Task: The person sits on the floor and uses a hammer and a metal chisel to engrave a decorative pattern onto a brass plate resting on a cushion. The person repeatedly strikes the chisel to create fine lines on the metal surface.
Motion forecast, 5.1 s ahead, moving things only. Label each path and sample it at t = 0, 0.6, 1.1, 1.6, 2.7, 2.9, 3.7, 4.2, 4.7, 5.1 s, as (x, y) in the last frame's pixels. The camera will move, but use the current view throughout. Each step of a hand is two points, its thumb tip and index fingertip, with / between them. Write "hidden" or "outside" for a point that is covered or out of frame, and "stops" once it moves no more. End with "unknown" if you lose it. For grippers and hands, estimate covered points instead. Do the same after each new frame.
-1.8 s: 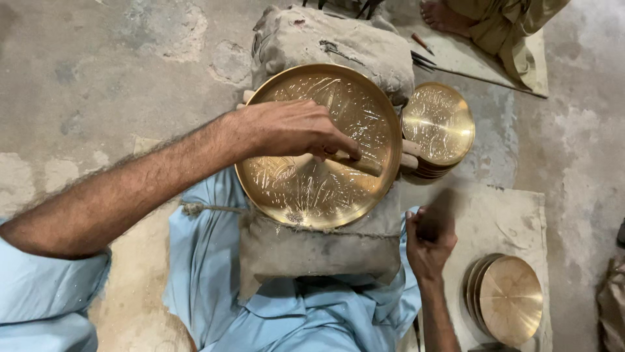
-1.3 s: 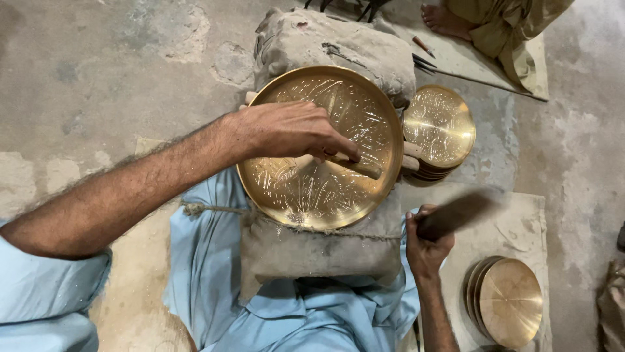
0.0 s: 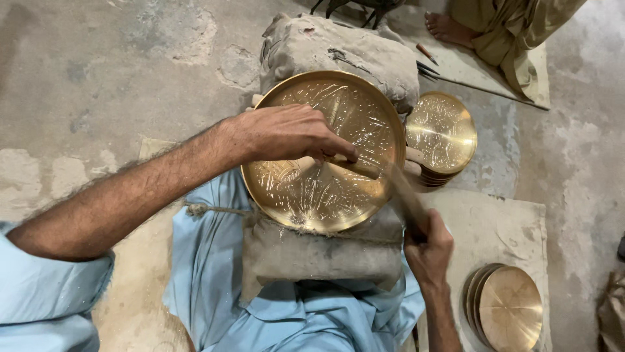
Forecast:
metal chisel: (352, 165) (370, 121) (371, 128) (371, 131) (369, 134) (367, 134) (349, 122) (333, 139) (337, 145) (335, 144)
wooden mallet stick: (408, 201) (499, 243) (480, 159) (479, 153) (497, 153) (479, 161) (494, 195) (436, 161) (425, 154) (451, 155)
left hand: (328, 149)/(358, 153) (352, 136)/(376, 108) (351, 142)/(379, 116) (352, 138)/(379, 119) (349, 138)/(376, 121) (349, 136)/(375, 121) (331, 138)/(355, 108) (313, 154)/(335, 129) (315, 156)/(340, 136) (316, 155)/(340, 134)
right hand: (409, 220)/(420, 214) (394, 238)/(412, 235) (437, 209)/(454, 194) (457, 192)/(490, 156) (446, 196)/(473, 164) (441, 203)/(466, 166) (434, 229)/(458, 206) (398, 223)/(412, 200) (420, 207)/(450, 175) (441, 200)/(465, 158)

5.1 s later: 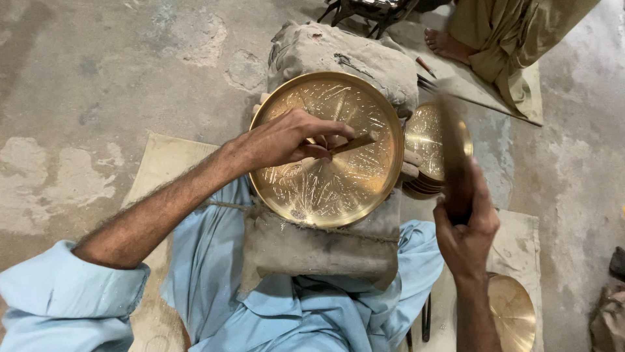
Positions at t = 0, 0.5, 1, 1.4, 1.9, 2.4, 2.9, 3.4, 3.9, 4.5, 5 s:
metal chisel: (348, 146) (350, 146) (348, 149) (348, 147) (340, 143) (292, 97) (293, 94) (295, 94) (297, 94) (297, 97) (300, 99)
wooden mallet stick: (456, 161) (457, 160) (456, 165) (413, 165) (409, 171) (434, 129) (395, 67) (382, 22) (393, 16) (386, 45) (389, 52)
left hand: (329, 155)/(353, 136) (327, 153)/(352, 137) (328, 158)/(351, 141) (326, 158)/(350, 140) (323, 150)/(344, 132) (305, 118)/(282, 79) (306, 116)/(281, 78) (306, 116)/(284, 79) (307, 115)/(287, 78) (307, 118)/(291, 82) (308, 118)/(294, 85)
right hand: (445, 204)/(470, 163) (439, 205)/(466, 161) (435, 206)/(462, 168) (433, 213)/(444, 174) (433, 222)/(437, 178) (443, 176)/(461, 131) (458, 98)/(438, 45) (440, 50)/outside (420, 44)/outside (432, 54)/(394, 11) (436, 59)/(404, 16)

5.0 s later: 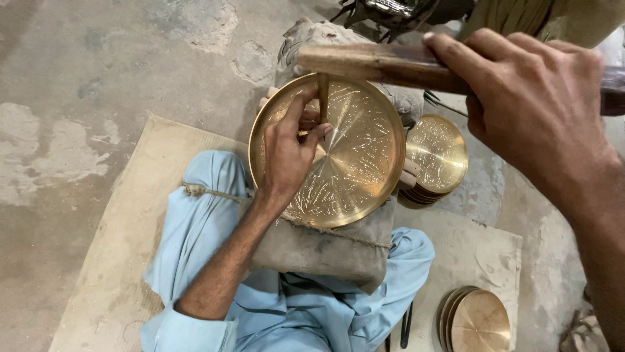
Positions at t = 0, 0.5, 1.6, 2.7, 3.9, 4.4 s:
metal chisel: (323, 104) (322, 127) (332, 135) (333, 135) (330, 118) (341, 118)
wooden mallet stick: (425, 70) (432, 68) (428, 110) (424, 109) (457, 94) (460, 85)
left hand: (329, 123)/(320, 89) (330, 145)/(317, 108) (336, 153)/(329, 121) (338, 155)/(330, 124) (340, 137)/(326, 109) (351, 133)/(338, 100)
right hand: (470, 84)/(446, 38) (482, 120)/(476, 53) (473, 128)/(459, 87) (471, 126)/(455, 76) (487, 145)/(495, 88) (508, 128)/(509, 71)

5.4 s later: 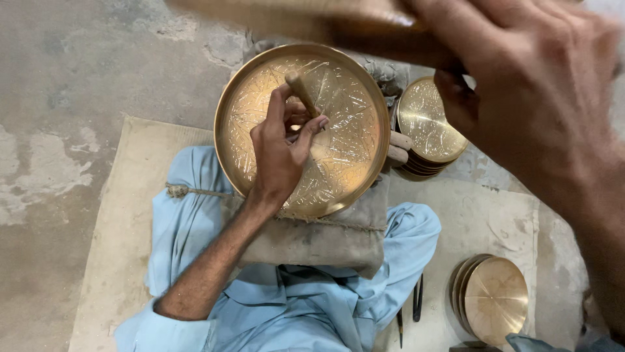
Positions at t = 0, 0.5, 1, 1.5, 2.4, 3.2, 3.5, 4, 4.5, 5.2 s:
metal chisel: (308, 101) (320, 98) (329, 97) (335, 99) (339, 106) (338, 105) (342, 110) (351, 115) (366, 132) (328, 111)
wooden mallet stick: (386, 29) (447, 40) (461, 54) (465, 61) (429, 83) (437, 76) (437, 77) (436, 100) (460, 147) (433, 100)
left hand: (324, 118)/(302, 85) (330, 118)/(315, 79) (334, 120)/(328, 80) (336, 123)/(337, 83) (335, 127)/(340, 90) (336, 128)/(338, 91) (337, 133)/(342, 94) (338, 138)/(353, 101) (342, 142)/(371, 122) (331, 134)/(329, 100)
right hand: (442, 58)/outside (477, 79)/(463, 10) (490, 88)/(483, 21) (491, 97)/(491, 33) (476, 119)/(471, 59) (476, 108)/(476, 57) (480, 117)/(482, 64) (471, 142)/(480, 96) (456, 186)/(478, 153) (464, 152)/(487, 103)

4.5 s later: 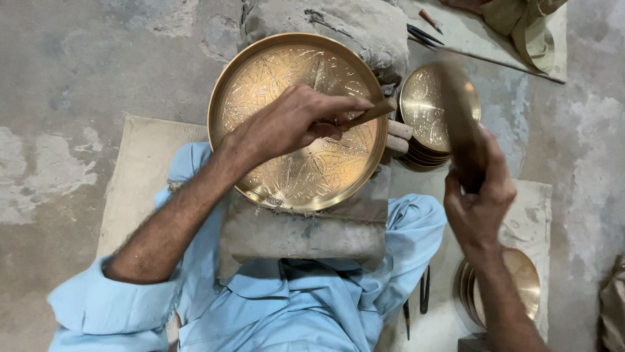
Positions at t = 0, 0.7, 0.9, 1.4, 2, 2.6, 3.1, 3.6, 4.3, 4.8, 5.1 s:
metal chisel: (364, 116) (325, 96) (325, 99) (339, 99) (349, 106) (358, 113) (359, 117) (353, 115) (356, 123) (360, 137) (364, 140)
wooden mallet stick: (462, 129) (432, 80) (499, 54) (480, 58) (416, 96) (449, 112) (443, 110) (437, 107) (419, 125) (419, 141) (424, 146)
left hand: (341, 128)/(369, 106) (329, 120)/(326, 84) (329, 124)/(321, 85) (334, 126)/(337, 86) (335, 128)/(349, 91) (334, 130)/(362, 102) (335, 134)/(362, 105) (334, 136)/(357, 101) (330, 140)/(360, 112) (332, 142)/(365, 124) (334, 141)/(368, 130)
right hand: (459, 170)/(480, 134) (464, 133)/(486, 80) (481, 108)/(501, 37) (476, 103)/(479, 37) (467, 136)/(472, 84) (459, 160)/(479, 121) (449, 158)/(469, 120) (460, 155)/(470, 112) (446, 179)/(455, 132) (437, 185)/(457, 154) (428, 193)/(444, 168)

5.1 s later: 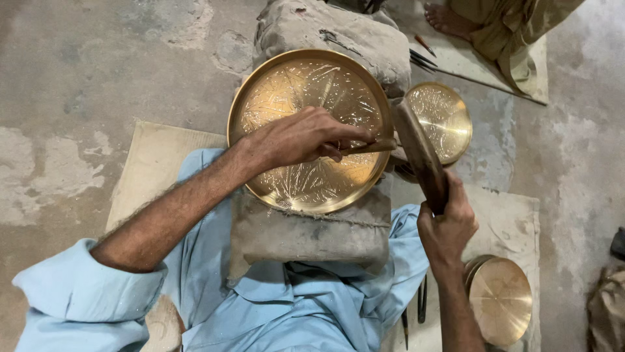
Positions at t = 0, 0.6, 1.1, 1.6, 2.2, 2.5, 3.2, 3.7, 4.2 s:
metal chisel: (367, 149) (366, 166) (357, 109) (277, 101) (318, 98) (325, 105) (322, 108) (330, 106) (342, 107)
wooden mallet stick: (422, 156) (454, 216) (440, 164) (408, 89) (393, 48) (426, 66) (401, 51) (427, 44) (471, 73)
left hand: (339, 150)/(371, 140) (346, 154)/(373, 155) (343, 129)/(371, 105) (285, 130)/(271, 84) (329, 123)/(311, 81) (335, 125)/(321, 89) (336, 126)/(320, 94) (338, 126)/(328, 92) (341, 130)/(343, 93)
right hand: (427, 201)/(442, 177) (415, 207)/(429, 206) (400, 192)/(416, 186) (385, 146)/(402, 124) (388, 97)/(412, 63) (436, 119)/(460, 61) (454, 75)/(430, 27) (457, 80)/(445, 26) (468, 107)/(474, 49)

